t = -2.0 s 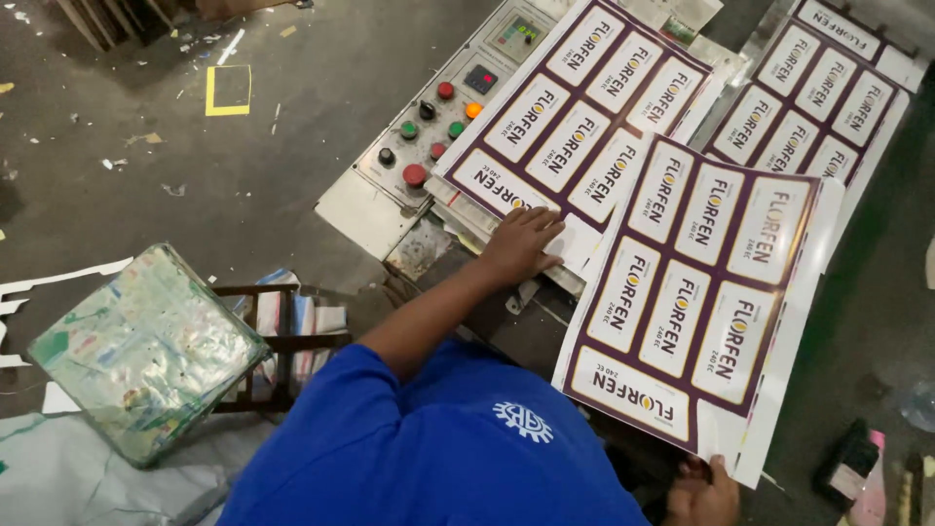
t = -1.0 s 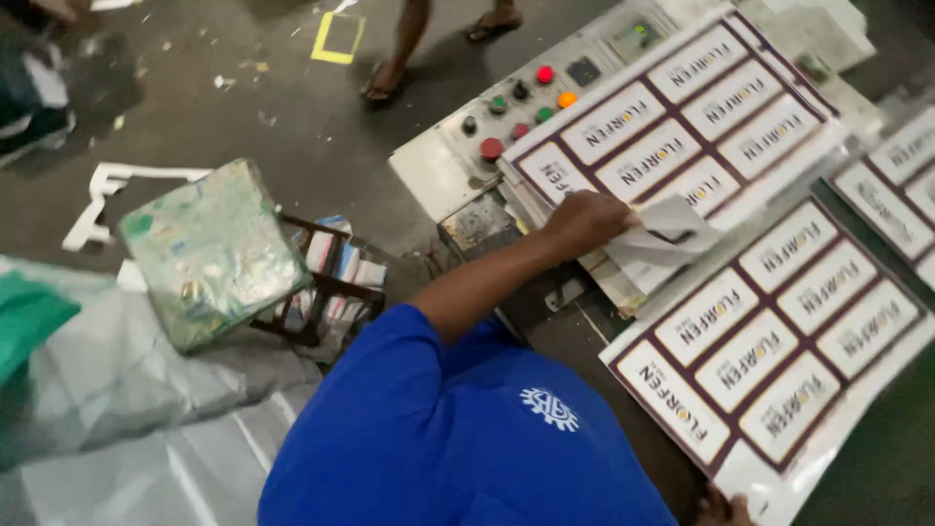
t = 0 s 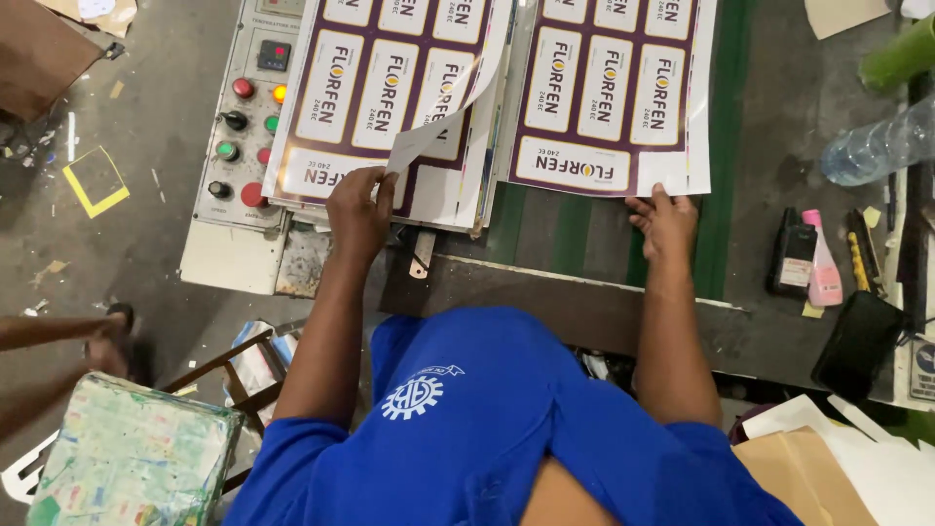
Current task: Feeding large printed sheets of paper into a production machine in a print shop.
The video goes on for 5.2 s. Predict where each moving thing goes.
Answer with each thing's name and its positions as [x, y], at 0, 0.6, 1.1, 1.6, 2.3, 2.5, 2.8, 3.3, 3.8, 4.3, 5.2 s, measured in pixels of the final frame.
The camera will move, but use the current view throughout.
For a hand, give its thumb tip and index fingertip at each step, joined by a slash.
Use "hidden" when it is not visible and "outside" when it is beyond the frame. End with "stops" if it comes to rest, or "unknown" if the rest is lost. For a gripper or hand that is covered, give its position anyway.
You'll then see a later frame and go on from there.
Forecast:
printed FLORFEN label sheet: [614, 66] [629, 34] outside outside outside outside hidden hidden hidden hidden hidden
printed FLORFEN label sheet: [387, 85] [417, 68] [412, 47] [397, 50] [501, 136] [559, 162] [626, 129] [686, 81] [702, 18] outside outside
printed FLORFEN label sheet: hidden hidden hidden hidden [346, 91] [346, 91] [346, 91] [346, 91] [463, 29] outside [531, 25]
left hand: [391, 176]/[384, 175] [449, 187]/[452, 176] [446, 200]/[446, 189] [462, 206]/[462, 193] [473, 231]/[470, 208] [469, 214]/[467, 181] [489, 204]/[498, 169] [460, 236]/[454, 180] [450, 187]/[446, 181] [399, 124]/[397, 120] [531, 223]/[533, 203]
right hand: [658, 187]/[656, 182] [581, 148]/[609, 113] [592, 93]/[615, 63] [543, 157]/[554, 132] [620, 251]/[613, 249] [659, 269]/[655, 266] [685, 286]/[682, 279] [687, 239]/[679, 234] [683, 172]/[676, 167] [659, 205]/[659, 194] [568, 198]/[555, 193]

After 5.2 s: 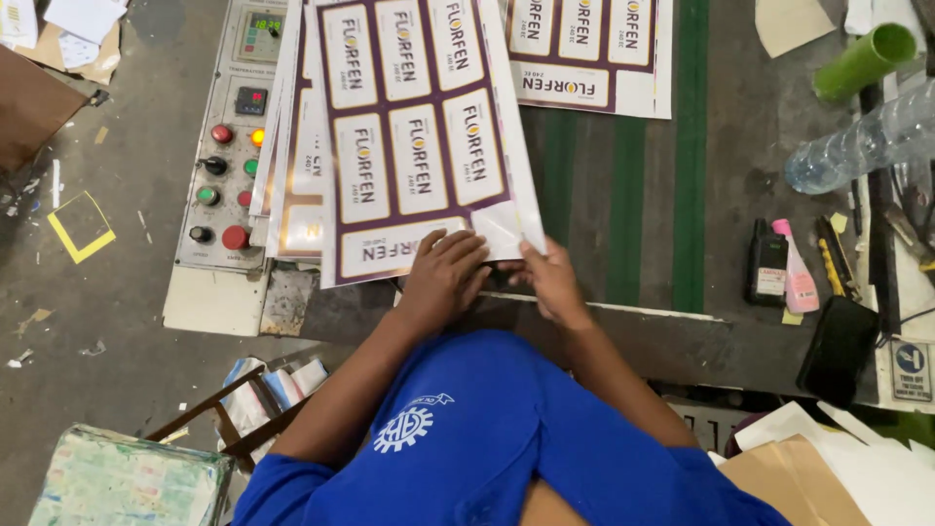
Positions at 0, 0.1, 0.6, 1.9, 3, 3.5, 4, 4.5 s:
printed FLORFEN label sheet: [421, 134] [434, 136] [556, 162] [581, 123] outside stops
printed FLORFEN label sheet: [299, 146] [299, 146] [299, 146] [382, 127] [307, 152] [303, 172] [311, 201] [548, 166]
printed FLORFEN label sheet: hidden hidden hidden hidden hidden hidden [319, 193] [388, 143]
left hand: [485, 272]/[485, 253] [462, 261]/[462, 241] [435, 267]/[413, 214] [368, 222]/[362, 225] [391, 216]/[391, 203] [464, 270]/[466, 252] [447, 249]/[438, 218] [438, 280]/[427, 221]
right hand: [523, 244]/[512, 239] [555, 238]/[546, 233] [682, 268]/[678, 259] [651, 232]/[649, 230] [542, 249]/[537, 237] [490, 240]/[482, 241] [556, 236]/[550, 224] [671, 271]/[676, 255]

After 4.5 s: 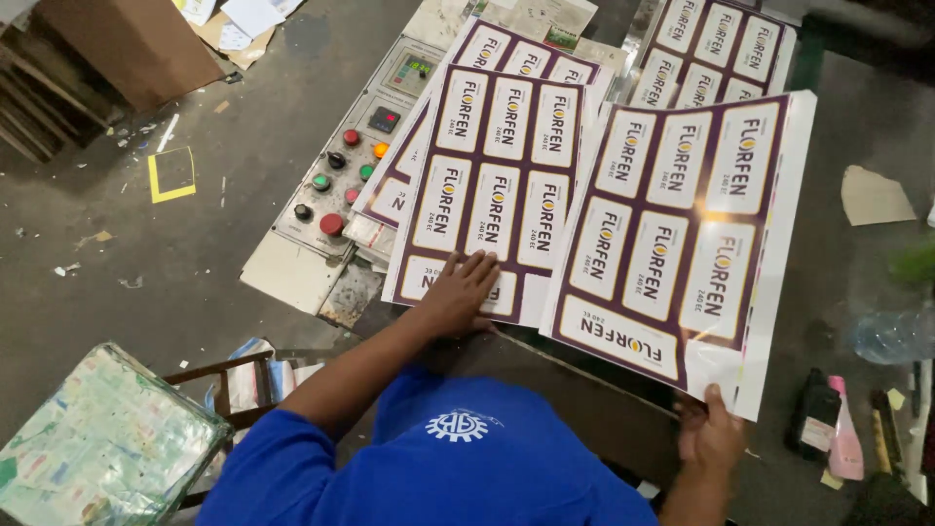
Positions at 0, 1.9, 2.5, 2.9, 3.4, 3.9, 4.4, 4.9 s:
printed FLORFEN label sheet: [675, 241] [702, 173] [702, 173] [702, 173] [702, 173] hidden hidden hidden
printed FLORFEN label sheet: [489, 190] [473, 192] [474, 176] [511, 224] [626, 270] [664, 285] [657, 258] [672, 214]
printed FLORFEN label sheet: [519, 56] [519, 56] [519, 56] [519, 56] [519, 56] [519, 56] [563, 187] [554, 152]
left hand: [490, 322]/[498, 266] [430, 346]/[431, 317] [474, 292]/[473, 285] [534, 351]/[537, 320] [479, 299]/[472, 245] [471, 284]/[474, 260] [461, 259]/[470, 253] [458, 247]/[455, 247]
right hand: [711, 387]/[719, 373] [605, 475]/[606, 479] [537, 355]/[526, 335] [574, 338]/[567, 331] [684, 405]/[689, 388] [682, 423]/[680, 414] [661, 375]/[656, 370] [666, 366]/[664, 358]

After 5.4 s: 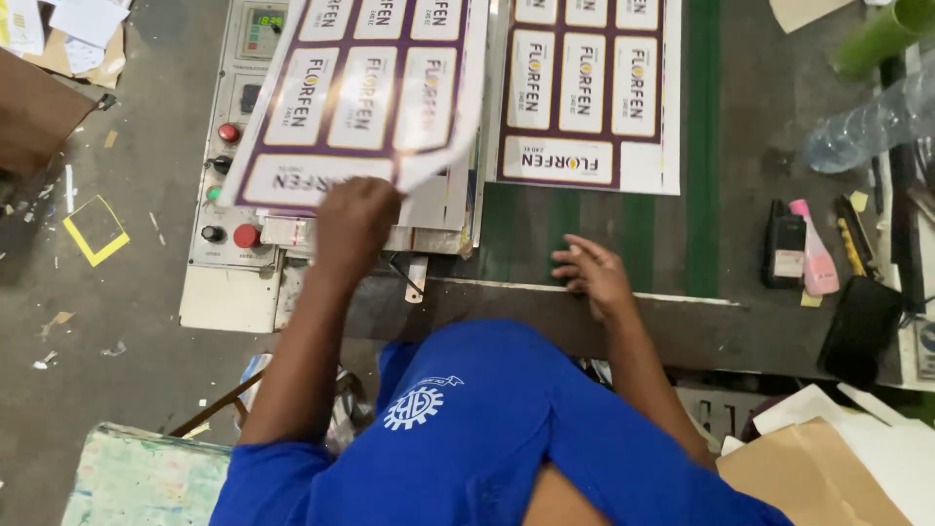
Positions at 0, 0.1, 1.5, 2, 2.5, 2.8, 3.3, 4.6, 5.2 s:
printed FLORFEN label sheet: [362, 91] [402, 112] [605, 173] [608, 182] [604, 165] [599, 145] [588, 98] [588, 98] hidden
printed FLORFEN label sheet: hidden hidden [397, 83] [396, 116] [397, 114] [395, 105] [376, 89] [560, 149] [630, 169]
left hand: [391, 194]/[388, 201] [437, 236]/[442, 227] [422, 222]/[422, 208] [400, 177]/[387, 181] [392, 184]/[385, 184] [383, 182]/[379, 181] [408, 207]/[411, 201] [197, 239]/[180, 237] [218, 230]/[201, 235]
right hand: [576, 249]/[568, 236] [538, 260]/[531, 245] [690, 293]/[687, 287] [673, 307]/[670, 300] [659, 278]/[658, 273] [648, 249]/[647, 245] [594, 272]/[601, 255] [642, 284]/[637, 277] [679, 322]/[674, 318]

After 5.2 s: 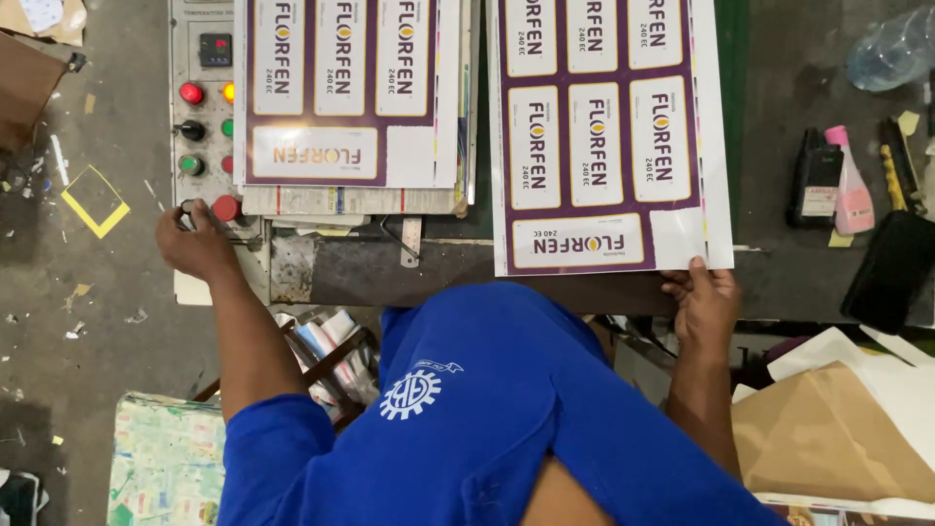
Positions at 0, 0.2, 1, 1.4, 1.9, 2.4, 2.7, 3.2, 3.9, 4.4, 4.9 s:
printed FLORFEN label sheet: [606, 120] [606, 120] [571, 126] [564, 103] [595, 97] [595, 97] hidden hidden hidden hidden hidden
printed FLORFEN label sheet: [343, 76] [343, 76] [343, 76] [343, 76] [341, 72] [290, 120] [397, 142] [432, 137] [571, 122] [597, 122] [589, 78]
printed FLORFEN label sheet: hidden hidden hidden hidden hidden [288, 119] [288, 119] [288, 119] [288, 119] [348, 92] [330, 85]
left hand: [198, 205]/[183, 213] [198, 206]/[186, 213] [269, 184]/[231, 169] [421, 202]/[402, 160] [393, 179]/[393, 176] [340, 130]/[343, 130] [469, 211]/[468, 199] [498, 237]/[494, 219] [434, 188]/[412, 146] [413, 168]/[412, 164] [396, 148]/[385, 153]
right hand: [698, 257]/[693, 252] [694, 259]/[688, 253] [678, 247]/[673, 243] [667, 189]/[662, 186] [671, 161]/[672, 149] [598, 222]/[594, 207] [524, 227]/[517, 208] [553, 216]/[542, 204] [697, 221]/[695, 208] [711, 237]/[708, 222] [693, 167]/[688, 154]

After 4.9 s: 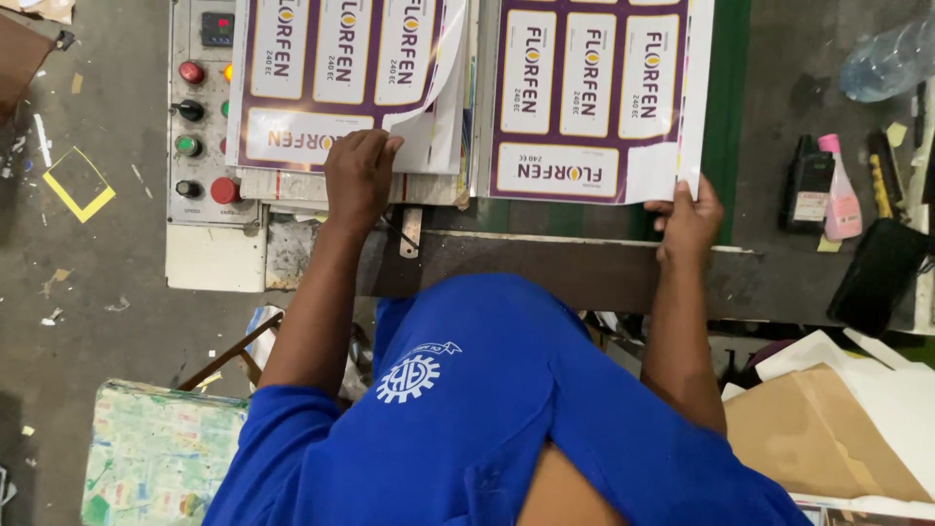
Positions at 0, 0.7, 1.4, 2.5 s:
printed FLORFEN label sheet: [592, 85] outside outside hidden
printed FLORFEN label sheet: [348, 70] [283, 14] [411, 98] [247, 62]
left hand: [401, 140]/[389, 144] [420, 170]/[416, 161] [174, 186]/[146, 182] [99, 177]/[82, 159]
right hand: [684, 177]/[679, 165] [585, 205]/[583, 188] [565, 186]/[563, 172] [485, 177]/[486, 153]

